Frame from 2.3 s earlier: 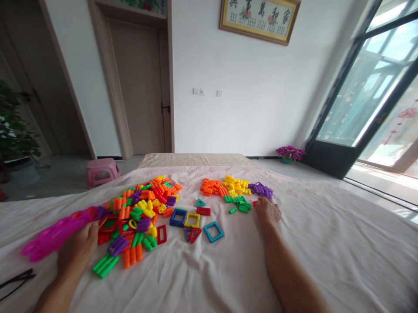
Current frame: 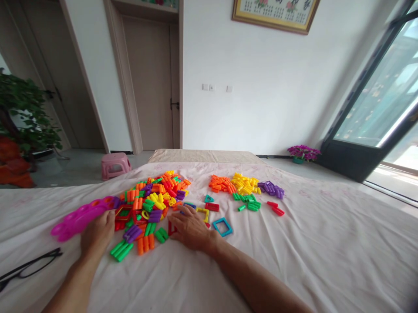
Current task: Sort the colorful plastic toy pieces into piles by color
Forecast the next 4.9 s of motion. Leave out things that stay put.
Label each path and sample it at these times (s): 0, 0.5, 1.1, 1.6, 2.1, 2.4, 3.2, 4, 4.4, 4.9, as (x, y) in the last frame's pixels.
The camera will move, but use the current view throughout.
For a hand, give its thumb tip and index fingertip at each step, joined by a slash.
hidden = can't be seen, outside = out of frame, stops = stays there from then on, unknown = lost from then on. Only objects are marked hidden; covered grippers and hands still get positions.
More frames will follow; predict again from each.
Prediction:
red rectangular magnetic tile: (172, 228) (198, 202) (212, 202) (213, 204) (211, 206) stops
short green tube block: (161, 235) (161, 235) (161, 235) (161, 235) (161, 235) (159, 239) (238, 199) hidden hidden hidden
right hand: (170, 238)/(166, 220) (198, 210)/(196, 191) (212, 208)/(207, 198) (215, 208)/(210, 204) (199, 215)/(189, 208) (159, 252)/(153, 238) (237, 203)/(236, 197) (218, 203)/(216, 194) (196, 212)/(195, 202) (155, 236)/(145, 235)

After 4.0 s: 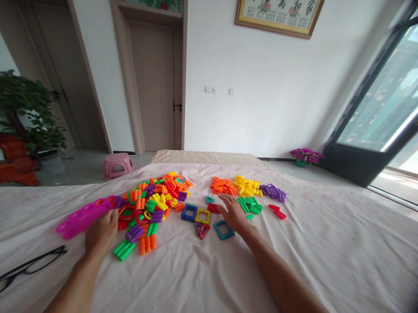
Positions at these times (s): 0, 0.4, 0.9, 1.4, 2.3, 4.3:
long green tube block: (152, 230) (152, 230) (149, 231) (158, 229) (242, 199) hidden
right hand: (220, 205)/(218, 196) (199, 213)/(197, 204) (158, 237)/(148, 235) (157, 241)/(159, 230) (245, 199)/(244, 197) (247, 191)/(243, 186)

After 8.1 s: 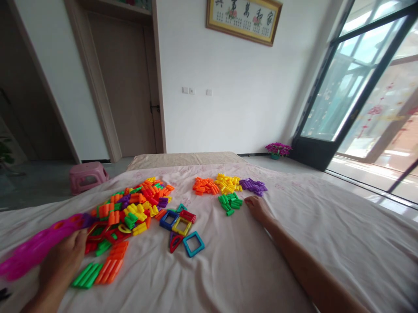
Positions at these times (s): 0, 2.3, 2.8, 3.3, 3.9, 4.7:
right hand: (249, 203)/(244, 202) (236, 194)/(238, 194) (231, 197)/(233, 196) (231, 195)/(230, 195) (225, 196)/(223, 199) (120, 230)/(127, 220)

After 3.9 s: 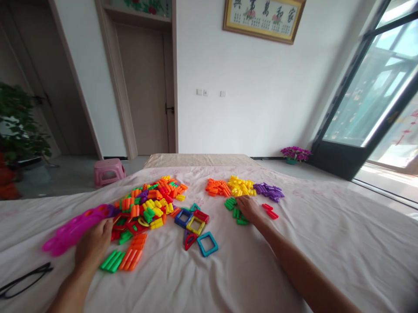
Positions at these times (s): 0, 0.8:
right hand: (239, 200)/(237, 203) (139, 224)/(146, 215)

